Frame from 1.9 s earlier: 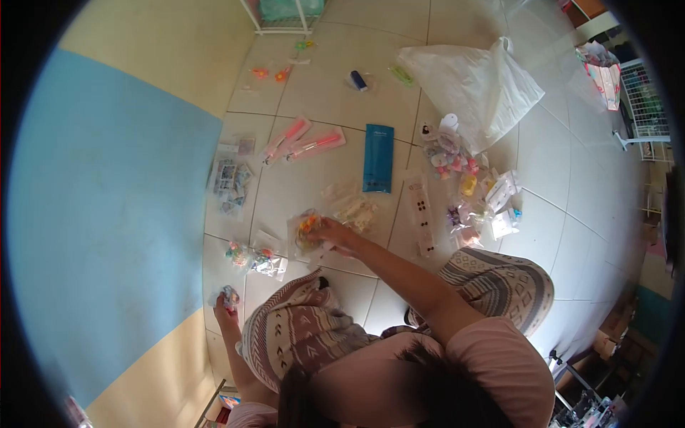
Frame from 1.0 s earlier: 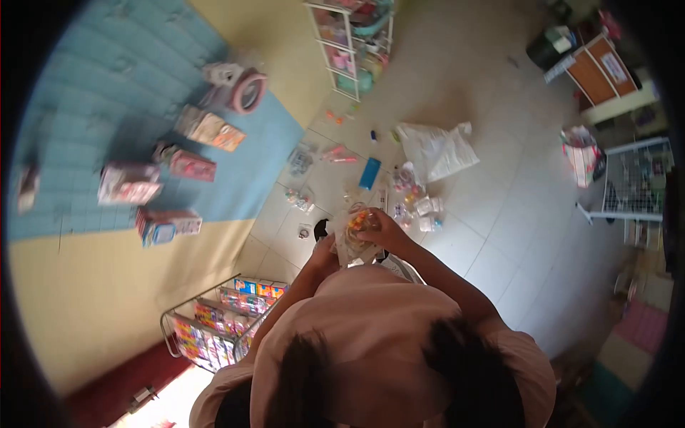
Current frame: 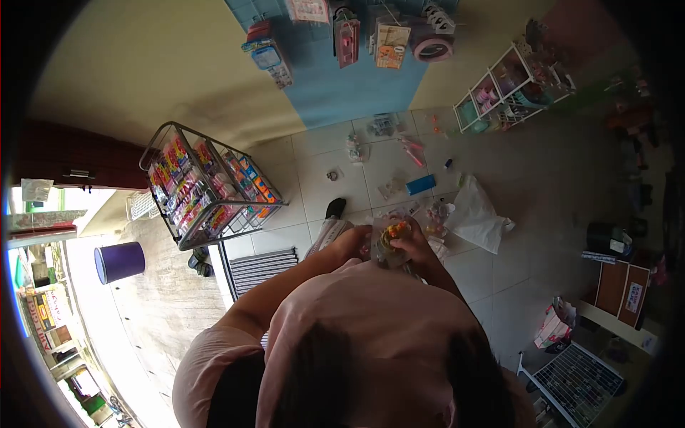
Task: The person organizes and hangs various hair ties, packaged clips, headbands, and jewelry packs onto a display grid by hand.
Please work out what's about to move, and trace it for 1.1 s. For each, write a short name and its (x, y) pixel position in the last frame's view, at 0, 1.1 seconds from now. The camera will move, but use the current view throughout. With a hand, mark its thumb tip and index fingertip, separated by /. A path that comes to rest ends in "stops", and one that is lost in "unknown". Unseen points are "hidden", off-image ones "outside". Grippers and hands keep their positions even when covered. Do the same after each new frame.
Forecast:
left hand: (370, 225)/(380, 230) (336, 181)/(330, 164)
right hand: (394, 241)/(399, 216) (374, 216)/(380, 217)

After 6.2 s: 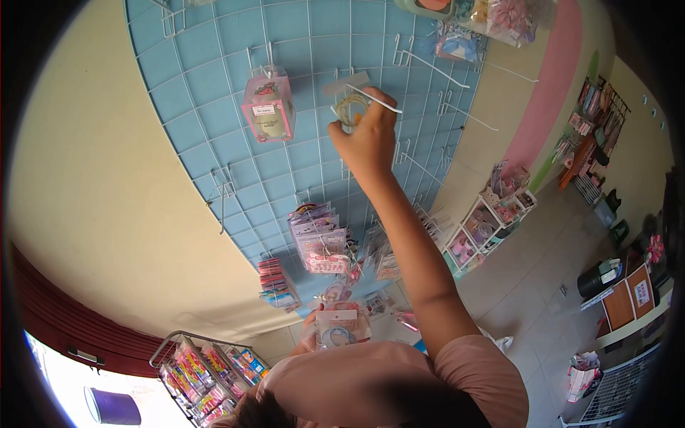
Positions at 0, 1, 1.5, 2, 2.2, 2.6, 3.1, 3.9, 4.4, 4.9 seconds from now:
hair tie packet with orange-yellow charms: (351, 105) (403, 147) (394, 150) (346, 112) stops
blue hair tie packet: hidden hidden hidden (337, 333) (339, 335) (345, 330) (343, 328) (388, 247) (401, 148) (397, 146)
right hand: (340, 121)/(367, 90) (425, 139)/(407, 132) (418, 142)/(400, 133) (381, 124)/(378, 122) (393, 197)/(397, 188) (345, 335)/(364, 311) (340, 343)/(350, 307) (408, 234)/(400, 241) (426, 129)/(412, 141) (425, 120)/(412, 139)

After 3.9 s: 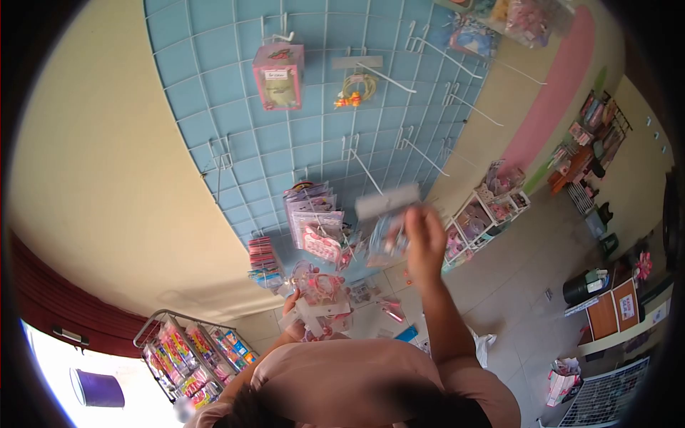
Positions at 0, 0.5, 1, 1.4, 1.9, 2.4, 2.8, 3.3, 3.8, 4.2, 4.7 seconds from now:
blue hair tie packet: (390, 228) (414, 127) (412, 124) (378, 100) (367, 94) (358, 88) (358, 88) (358, 88) hidden hidden hidden
pink hair tie packet with pink bows: hidden hidden hidden hidden (331, 306) (358, 298) (419, 137) (397, 127) (362, 97) stops
yellow and pink hair tie packet with flower charms: hidden hidden hidden hidden hidden hidden (349, 312) (343, 311) (344, 307) (349, 306) (427, 134)
right hand: (410, 216)/(401, 224) (439, 112)/(423, 123) (439, 103)/(424, 120) (396, 84)/(389, 96) (344, 307)/(333, 282) (371, 300)/(355, 289) (436, 123)/(422, 133) (419, 100)/(407, 118) (385, 209)/(385, 196) (369, 315)/(362, 307) (445, 146)/(431, 145)

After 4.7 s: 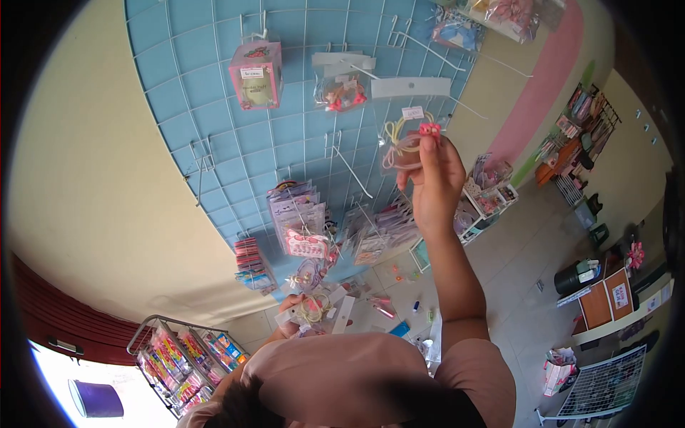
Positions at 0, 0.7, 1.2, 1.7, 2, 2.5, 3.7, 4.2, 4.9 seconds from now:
yellow and pink hair tie packet with flower charms: (410, 128) (365, 104) (344, 102) (344, 102) (344, 102) (344, 102) hidden hidden hidden
yellow hair tie packet with pink berry charms: (320, 310) (316, 313) (325, 310) (333, 308) (348, 291) (391, 132) (340, 100) stops
hair tie packet with round red charms: hidden hidden hidden hidden hidden (330, 321) (327, 322) (410, 177) (370, 110)
left hand: (299, 294)/(323, 294) (296, 294)/(326, 294) (302, 291)/(329, 292) (311, 293)/(336, 295) (321, 297)/(343, 286) (316, 306)/(334, 284) (321, 296)/(345, 303) (329, 296)/(348, 287) (314, 294)/(333, 286)
right hand: (428, 140)/(414, 140) (379, 107)/(370, 109) (343, 309)/(333, 289) (356, 312)/(348, 279) (366, 271)/(361, 260) (419, 110)/(411, 106) (338, 321)/(337, 297) (429, 141)/(425, 139) (387, 85)/(388, 82)

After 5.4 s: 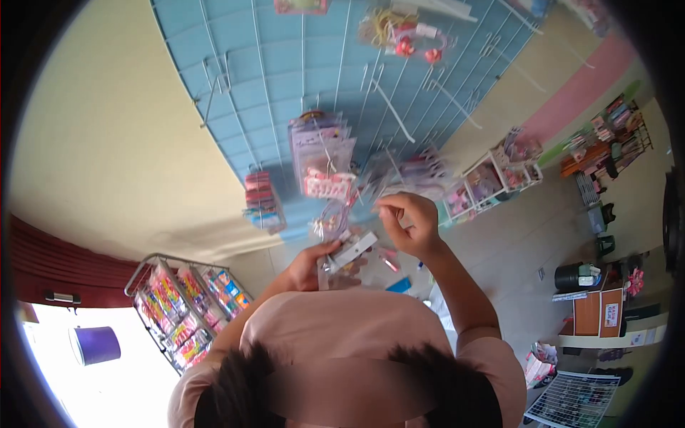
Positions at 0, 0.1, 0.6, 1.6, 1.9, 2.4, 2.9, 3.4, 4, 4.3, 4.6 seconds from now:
purple hair tie packet with white charms: (349, 260) (350, 258) (433, 178) (448, 59) (456, 64) (411, 37) stops
black hair tie packet with orange charm: hidden hidden (347, 244) (336, 250) (339, 251) (333, 244) (317, 235) (316, 237) (473, 104) (464, 72) (448, 65)
gray hair tie packet with pink beads: hidden hidden hidden hidden hidden hidden hidden hidden hidden (353, 254) (392, 215)
purple hair tie packet with mouse charms: hidden hidden hidden hidden hidden hidden hidden hidden (326, 274) (333, 255) (355, 219)
left hand: (337, 242)/(356, 236) (339, 240)/(358, 233) (342, 251)/(364, 226) (325, 257)/(347, 227) (330, 258)/(350, 225) (329, 253)/(343, 220) (306, 234)/(322, 209) (299, 237)/(317, 208) (310, 268)/(335, 240) (333, 270)/(333, 233) (357, 224)/(350, 180)
right hand: (382, 211)/(385, 201) (370, 234)/(377, 220) (434, 182)/(437, 172) (487, 25)/(496, 7) (485, 18)/(495, 6) (413, 159)/(427, 150) (321, 256)/(324, 218) (330, 243)/(327, 221) (495, 113)/(487, 103) (489, 80)/(480, 75) (473, 70)/(466, 66)

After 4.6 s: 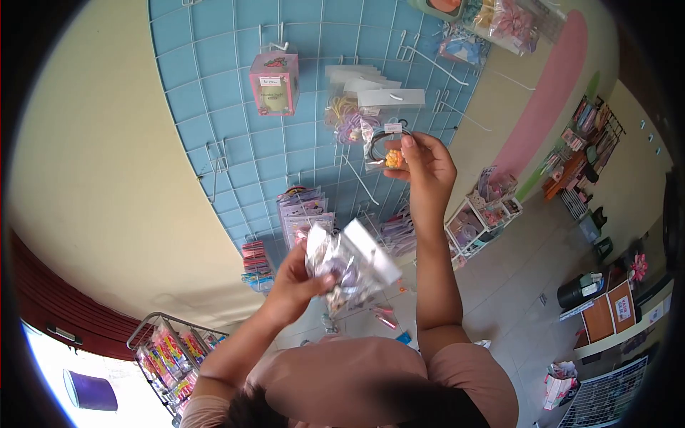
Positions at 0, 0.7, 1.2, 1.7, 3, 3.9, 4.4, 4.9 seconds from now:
gray hair tie packet with pink beads: (361, 264) (396, 125) (396, 123) (393, 118) hidden hidden hidden hidden
purple hair tie packet with mouse charms: (332, 271) (333, 180) (375, 183) (374, 188) (395, 129) hidden hidden hidden
left hand: (333, 274)/(326, 241) (339, 179)/(313, 152) (375, 155)/(374, 122) (383, 158)/(373, 147) (387, 98)/(376, 96) (326, 338)/(328, 336) (319, 389)/(320, 386) (341, 356)/(342, 353)
right hand: (408, 138)/(405, 135) (420, 120)/(413, 121) (424, 114)/(417, 125) (418, 110)/(414, 124) (419, 99)/(414, 109) (457, 295)/(451, 302) (368, 409)/(373, 408) (381, 374)/(382, 375)

